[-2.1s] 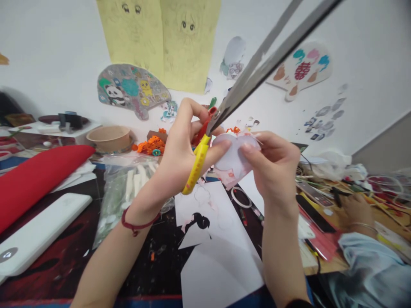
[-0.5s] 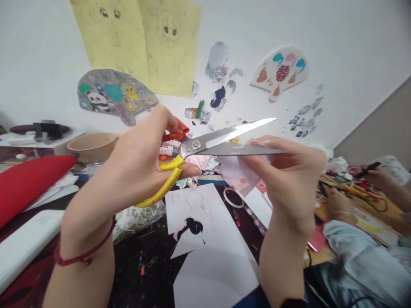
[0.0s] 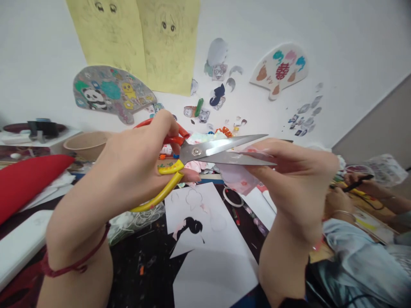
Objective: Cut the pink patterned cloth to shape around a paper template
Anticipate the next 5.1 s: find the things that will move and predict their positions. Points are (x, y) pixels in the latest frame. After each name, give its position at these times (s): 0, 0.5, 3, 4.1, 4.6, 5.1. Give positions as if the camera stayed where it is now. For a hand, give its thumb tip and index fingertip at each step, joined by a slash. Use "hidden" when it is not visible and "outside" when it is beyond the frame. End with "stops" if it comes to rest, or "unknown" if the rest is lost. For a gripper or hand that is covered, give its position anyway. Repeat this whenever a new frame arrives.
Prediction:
pink patterned cloth with paper template: (241, 171) (235, 171) (271, 152) (273, 152) (274, 154) (276, 155)
right hand: (240, 158)/(246, 157) (234, 157)/(237, 158) (260, 146)/(262, 147) (260, 149)/(266, 146) (261, 152)/(269, 151) (259, 154)/(267, 153)

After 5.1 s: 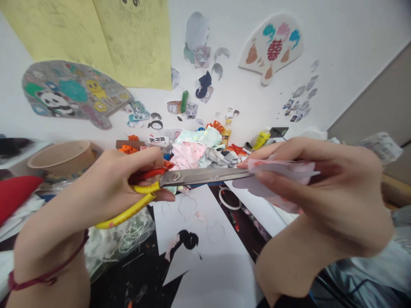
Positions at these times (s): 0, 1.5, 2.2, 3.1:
right hand: (253, 173)/(263, 175) (253, 182)/(269, 181) (254, 187)/(268, 185) (253, 183)/(266, 179)

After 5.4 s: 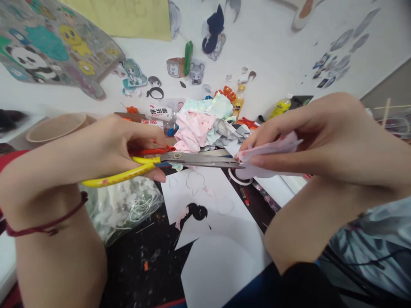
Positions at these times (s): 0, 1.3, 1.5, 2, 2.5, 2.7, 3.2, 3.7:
pink patterned cloth with paper template: (268, 156) (273, 150) (274, 150) (274, 149) (276, 149) stops
left hand: (167, 177)/(166, 151) (173, 172)/(158, 155) (174, 171)/(157, 155) (172, 166)/(157, 155) (171, 164)/(153, 156) (169, 162)/(152, 155) (169, 161)/(154, 155) (168, 166)/(154, 155)
right hand: (245, 165)/(256, 162) (250, 157)/(263, 164) (250, 158)/(261, 162) (250, 158)/(259, 160) (253, 159)/(260, 159) (253, 159)/(262, 160) (252, 156)/(259, 157) (255, 154)/(261, 154)

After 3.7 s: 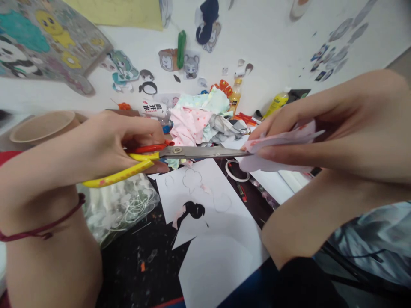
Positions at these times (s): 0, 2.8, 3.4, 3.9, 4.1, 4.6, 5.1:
scissors with yellow and red handles: (176, 151) hidden (182, 83) (124, 43) hidden (161, 67) hidden
pink patterned cloth with paper template: (279, 144) (274, 137) (241, 149) (263, 122) (259, 121) (217, 139) (195, 134)
right hand: (254, 151)/(261, 151) (254, 142)/(271, 139) (223, 154)/(237, 150) (251, 101)/(263, 110) (242, 100)/(257, 110) (206, 114)/(216, 107) (199, 90)/(210, 97)

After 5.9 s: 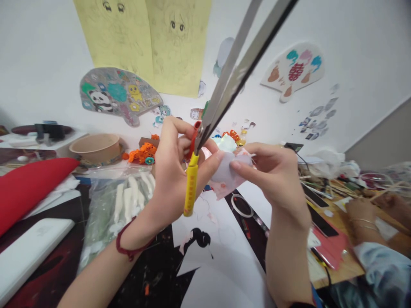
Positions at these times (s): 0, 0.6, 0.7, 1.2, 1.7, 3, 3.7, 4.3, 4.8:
scissors with yellow and red handles: (203, 133) (194, 130) (208, 135) (220, 144) (185, 127) (173, 113) (183, 120) (206, 142) (220, 155)
pink patterned cloth with paper template: (229, 171) (232, 173) (230, 175) (242, 172) (223, 144) (242, 151) (232, 151) (259, 149) (314, 148)
left hand: (235, 161)/(197, 146) (216, 150)/(195, 140) (225, 161)/(204, 146) (231, 172)/(210, 154) (215, 146)/(180, 134) (210, 127)/(181, 130) (224, 146)/(188, 133) unknown
right hand: (230, 166)/(234, 160) (231, 166)/(235, 168) (228, 168)/(231, 169) (230, 167)/(234, 169) (208, 168)/(208, 134) (222, 149)/(232, 131) (210, 156)/(214, 148) (226, 152)/(237, 152) (266, 146)/(290, 129)

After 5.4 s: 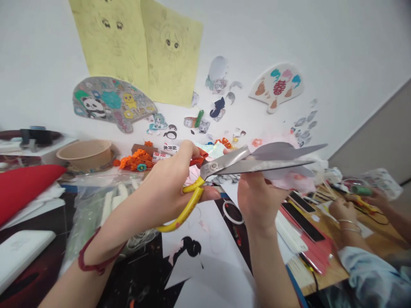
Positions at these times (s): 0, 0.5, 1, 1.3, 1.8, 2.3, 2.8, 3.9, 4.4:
pink patterned cloth with paper template: (283, 160) (283, 163) (283, 165) (284, 165) (285, 166) (284, 166) (284, 164) (286, 168) (288, 170)
right hand: (240, 158)/(259, 153) (239, 161)/(246, 162) (241, 162)/(252, 161) (239, 163)/(246, 161) (238, 165)/(250, 160) (240, 163)/(253, 160) (243, 162)/(262, 160) (240, 168)/(255, 165) (241, 166)/(249, 166)

